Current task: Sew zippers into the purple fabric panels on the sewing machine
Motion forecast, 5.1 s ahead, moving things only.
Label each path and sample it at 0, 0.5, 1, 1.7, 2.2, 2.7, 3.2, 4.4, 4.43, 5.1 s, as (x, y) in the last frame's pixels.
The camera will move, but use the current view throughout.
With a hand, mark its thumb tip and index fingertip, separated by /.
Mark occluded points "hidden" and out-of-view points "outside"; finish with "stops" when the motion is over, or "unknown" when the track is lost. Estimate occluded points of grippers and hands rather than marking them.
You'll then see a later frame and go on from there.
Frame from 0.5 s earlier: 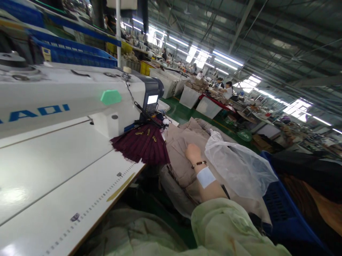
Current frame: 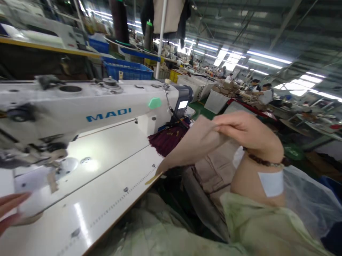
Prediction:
beige pocket lining piece: (193, 144) (108, 211) (85, 201) (88, 199) (110, 210) (107, 210) (99, 196) hidden hidden hidden
right hand: (212, 127)/(206, 134) (56, 216)/(43, 210) (107, 222)/(109, 218) (115, 197)/(129, 199) (83, 230)/(52, 231) (72, 222)/(56, 206) (67, 202)/(54, 187) (115, 207)/(105, 200) (132, 185)/(122, 180) (178, 139)/(174, 140)

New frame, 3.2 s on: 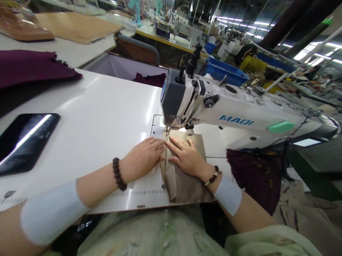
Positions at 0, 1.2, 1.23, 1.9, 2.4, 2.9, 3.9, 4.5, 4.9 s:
beige pocket lining piece: (184, 171) hidden hidden hidden (193, 165) (184, 166) (189, 184) stops
purple zipper: hidden hidden hidden (264, 180) (180, 158) (168, 162) (167, 183) stops
right hand: (168, 158)/(166, 142) (209, 201)/(199, 184) (223, 192)/(212, 178) (270, 176)/(262, 172) (188, 164)/(180, 164) (168, 162)/(163, 160) (167, 166)/(166, 150) (170, 164)/(167, 150) (171, 165)/(168, 150)

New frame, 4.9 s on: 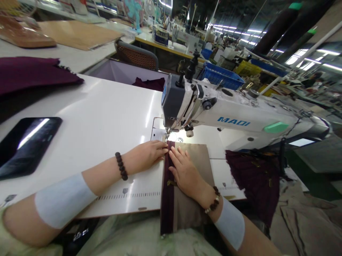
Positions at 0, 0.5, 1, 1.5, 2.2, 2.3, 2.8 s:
beige pocket lining piece: (190, 185) (190, 173) (189, 170) (190, 172) (193, 168) (192, 161) (193, 153)
purple zipper: (168, 183) (171, 173) (172, 170) (172, 172) (172, 174) (171, 173) (170, 169)
purple fabric panel with slit: (29, 73) (29, 73) (29, 73) (29, 73) (29, 73) outside outside
left hand: (165, 157)/(168, 153) (167, 154)/(170, 145) (165, 186)/(172, 181) (175, 214)/(179, 209) (33, 130)/(31, 122) outside outside
right hand: (172, 167)/(168, 152) (173, 157)/(169, 144) (172, 156)/(170, 143) (173, 155)/(169, 144) (172, 156)/(168, 146) stops

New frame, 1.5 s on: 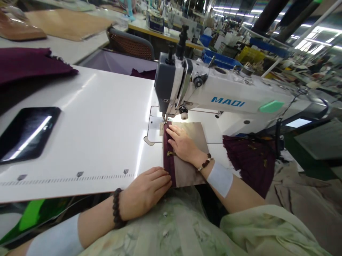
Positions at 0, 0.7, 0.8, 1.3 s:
beige pocket lining piece: (186, 154) (190, 152) (189, 145) (189, 138)
purple fabric panel with slit: (27, 64) (27, 64) outside outside
left hand: (171, 187)/(175, 184) (30, 114)/(28, 107) outside outside

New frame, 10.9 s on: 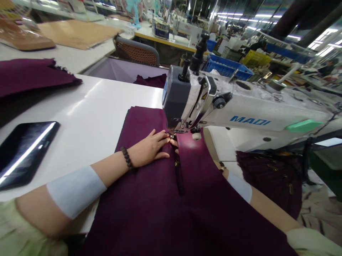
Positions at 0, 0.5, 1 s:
purple fabric panel with slit: (168, 192) (169, 204) (159, 205)
left hand: (170, 156)/(172, 141) outside/(179, 213) (147, 242)/(138, 204)

